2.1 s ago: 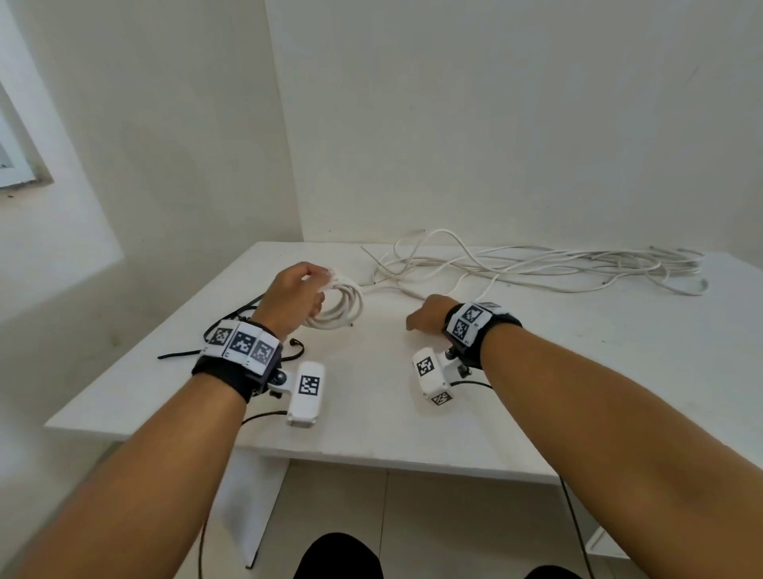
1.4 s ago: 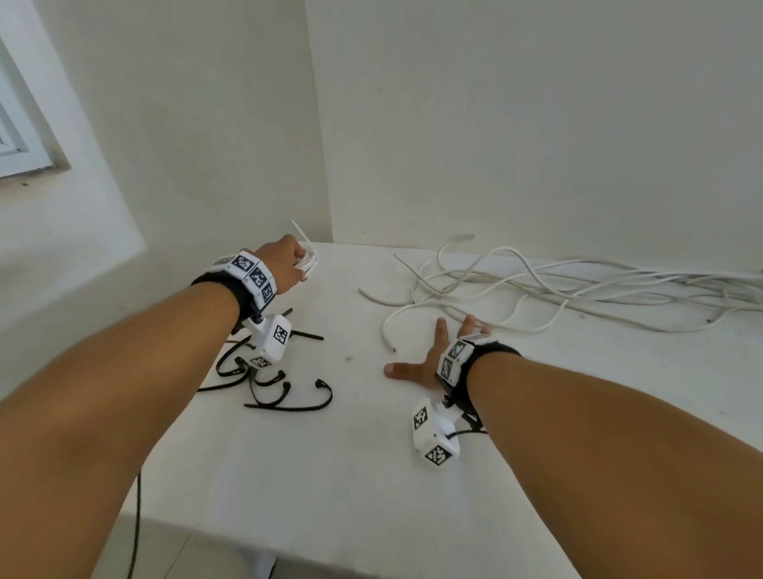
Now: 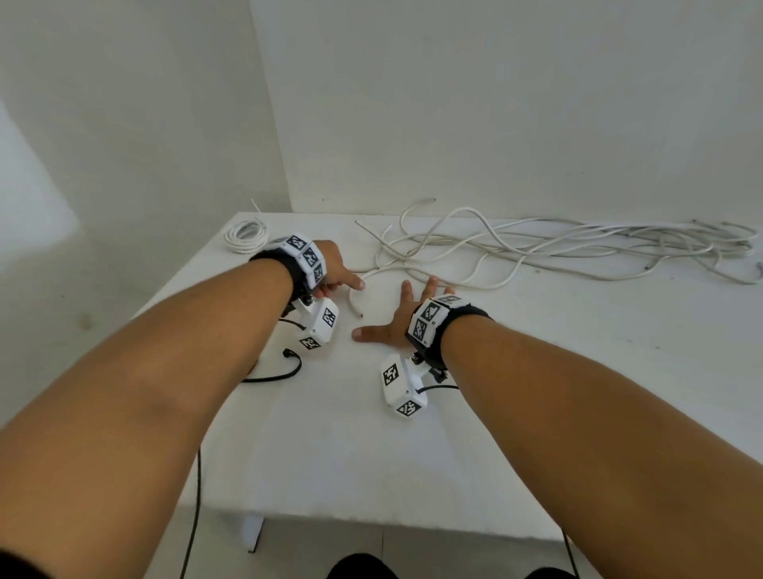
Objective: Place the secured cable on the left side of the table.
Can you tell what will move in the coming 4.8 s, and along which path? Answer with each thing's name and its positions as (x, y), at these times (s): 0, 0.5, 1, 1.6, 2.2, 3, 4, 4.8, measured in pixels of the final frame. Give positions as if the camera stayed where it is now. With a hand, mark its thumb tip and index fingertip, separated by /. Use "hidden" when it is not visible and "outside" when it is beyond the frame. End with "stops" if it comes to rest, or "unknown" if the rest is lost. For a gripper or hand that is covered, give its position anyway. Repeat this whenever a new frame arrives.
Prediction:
white cable: (372, 275) (385, 269) (490, 233) (493, 275) (472, 295) (531, 211) (513, 224) (545, 240)
left hand: (367, 287)/(337, 290) (365, 271)/(373, 273) (470, 220)/(485, 250) (478, 182)/(498, 217) (457, 233)/(481, 245) (512, 200)/(500, 251) (520, 199)/(518, 228) (547, 250)/(494, 280)
right hand: (346, 332)/(406, 279) (408, 309)/(444, 261) (509, 274)/(492, 284) (509, 300)/(490, 306) (491, 316)/(487, 343) (534, 203)/(543, 219) (508, 267)/(502, 276) (562, 232)/(573, 230)

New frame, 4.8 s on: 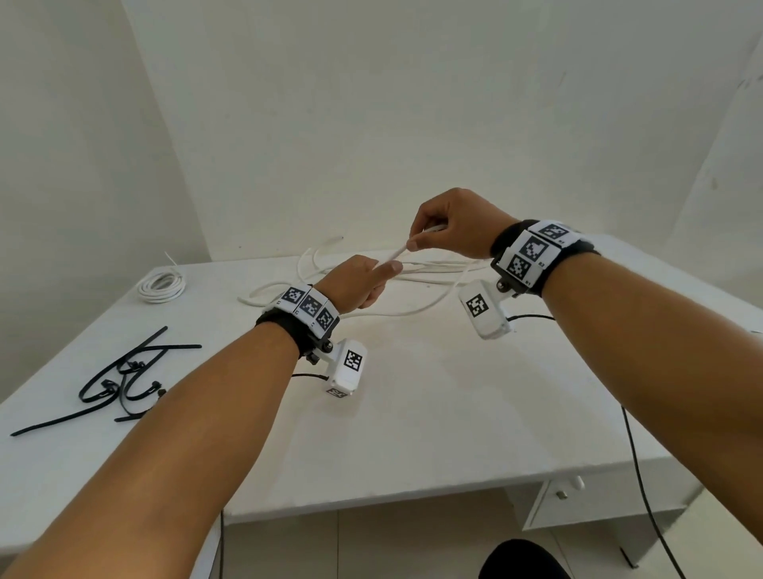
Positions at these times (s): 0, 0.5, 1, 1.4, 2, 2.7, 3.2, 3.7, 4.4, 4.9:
white cable: (397, 253) (392, 231) (366, 249) (366, 265) (381, 253) (362, 225) (330, 240) (359, 242) (376, 256) (380, 240)
left hand: (402, 261)/(367, 290) (373, 231)/(361, 267) (359, 209)/(369, 229) (372, 240)/(367, 259) (372, 245)/(367, 281) (349, 198)/(366, 218) (301, 188)/(324, 191) (371, 247)/(361, 265) (390, 264)/(356, 290) (369, 218)/(350, 250)
right hand: (407, 245)/(416, 243) (413, 220)/(423, 228) (374, 269)/(370, 289) (381, 285)/(381, 295) (399, 239)/(402, 237) (378, 226)/(382, 258) (360, 277)/(350, 282) (379, 287)/(372, 295) (393, 243)/(390, 240) (386, 230)/(377, 214)

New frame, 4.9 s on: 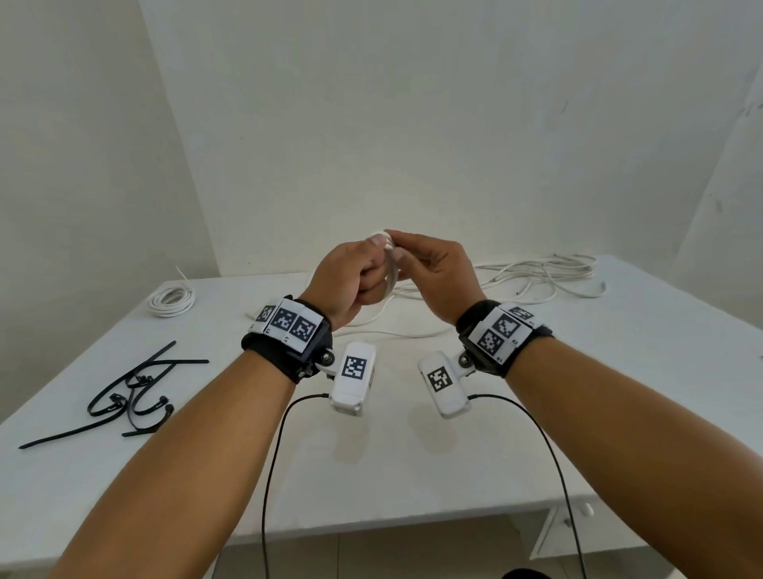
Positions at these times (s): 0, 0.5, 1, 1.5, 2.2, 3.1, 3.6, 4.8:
white cable: (389, 260) (391, 252) (352, 301) (226, 320) (64, 381) (225, 340) (364, 337) (371, 328)
black zip tie: (176, 361) (176, 361) (176, 361) (172, 361) (168, 362) (260, 302) (361, 290) (359, 296)
left hand: (379, 240)/(360, 270) (381, 215)/(376, 274) (344, 258)/(356, 269) (218, 283)/(229, 283) (40, 350)/(58, 346) (204, 310)/(218, 306) (350, 299)/(353, 301) (357, 305)/(360, 311)
right hand: (395, 251)/(386, 235) (401, 252)/(385, 258) (360, 275)/(353, 280) (233, 309)/(233, 312) (184, 355)/(188, 348) (267, 309)/(272, 291) (360, 307)/(354, 308) (375, 296)/(375, 298)

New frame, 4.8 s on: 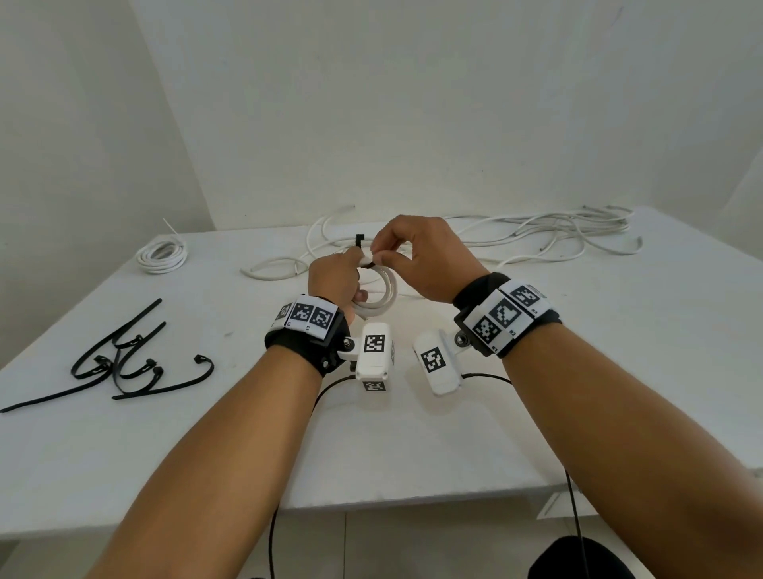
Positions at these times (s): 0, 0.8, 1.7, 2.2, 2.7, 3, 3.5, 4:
white cable: (376, 288) (376, 291) (385, 300) (375, 294) stops
black zip tie: (361, 251) (376, 258) (393, 252) (377, 270) (381, 272) (385, 270) (384, 266) (384, 264)
left hand: (360, 261)/(363, 268) (363, 250)/(370, 256) (377, 256)/(376, 276) (360, 252)/(360, 272) (365, 252)/(372, 266) (372, 255)/(378, 264) (379, 259)/(381, 266) (377, 254)/(382, 259)
right hand: (380, 251)/(379, 253) (384, 247)/(382, 244) (405, 235)/(403, 228) (381, 259)/(378, 253) (392, 260)/(384, 258) (398, 249)/(387, 252) (396, 246)/(390, 256) (395, 242)/(393, 248)

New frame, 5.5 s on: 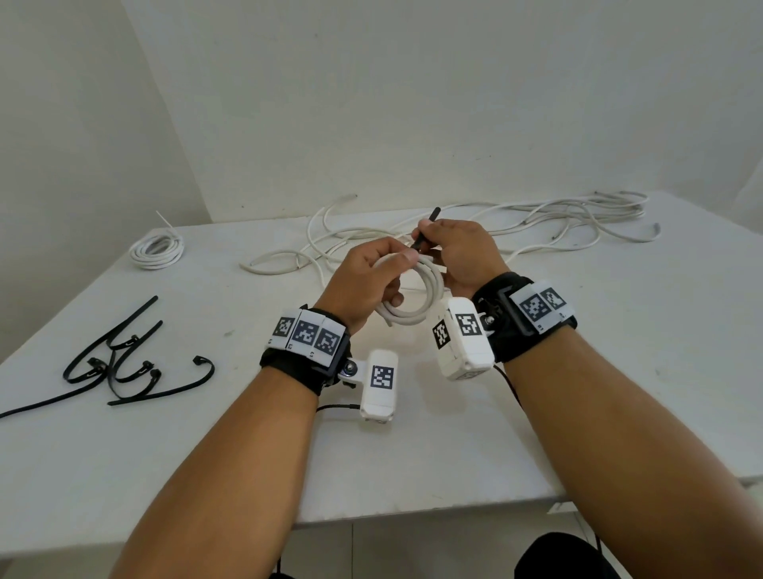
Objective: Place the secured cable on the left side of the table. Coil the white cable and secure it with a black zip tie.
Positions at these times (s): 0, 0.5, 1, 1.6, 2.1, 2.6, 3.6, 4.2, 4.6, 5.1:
white cable: (410, 290) (408, 293) (362, 266) (193, 256) (215, 226) (236, 238) hidden (203, 249) stops
black zip tie: (424, 230) (420, 232) (362, 220) (178, 207) (223, 202) (245, 220) stops
white cable: hidden hidden hidden (416, 285) (416, 285) (416, 285) (308, 249) (301, 248) (361, 262) (389, 278)
left hand: (410, 255)/(415, 265) (407, 256)/(411, 263) (355, 234)/(356, 241) (181, 242)/(197, 233) (210, 234)/(207, 221) (226, 237)/(230, 235) (266, 224)/(265, 234) (254, 234)/(256, 254) (309, 242)/(302, 268) (367, 236)/(373, 260)
right hand: (421, 223)/(414, 241) (418, 223)/(412, 242) (364, 210)/(358, 233) (260, 334)/(305, 299) (259, 350)/(311, 278) (270, 352)/(311, 277) (268, 354)/(312, 279) (305, 323)/(317, 326) (374, 268)/(365, 274) (388, 291)/(389, 323)

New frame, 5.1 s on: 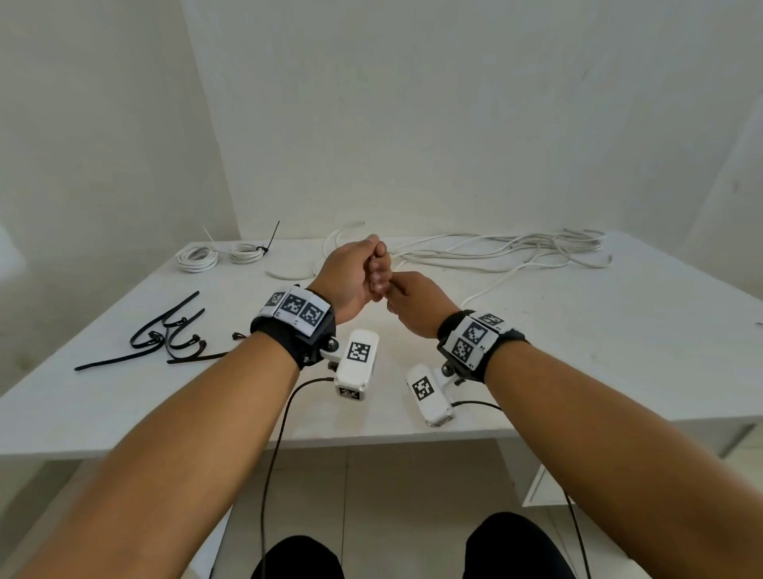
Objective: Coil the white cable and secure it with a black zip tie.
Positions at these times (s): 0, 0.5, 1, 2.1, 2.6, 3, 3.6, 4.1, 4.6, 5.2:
white cable: (389, 272) (391, 305) (404, 271) (385, 278) (393, 289) (400, 279) (388, 255) (387, 296) (413, 273) (408, 233)
left hand: (375, 241)/(379, 256) (392, 253)/(386, 277) (401, 260)/(398, 297) (386, 221)/(390, 246) (388, 285)/(383, 309) (401, 249)/(394, 296) (390, 187)/(388, 221) (405, 233)/(395, 264) (404, 256)/(408, 292) (398, 217)/(394, 249)
right hand: (387, 284)/(387, 305) (393, 308)/(400, 318) (411, 269)/(413, 266) (388, 282)/(379, 304) (389, 294)/(392, 294) (402, 269)/(401, 263) (396, 276)/(385, 291) (388, 305)/(393, 314) (413, 273)/(425, 267) (421, 235)/(415, 259)

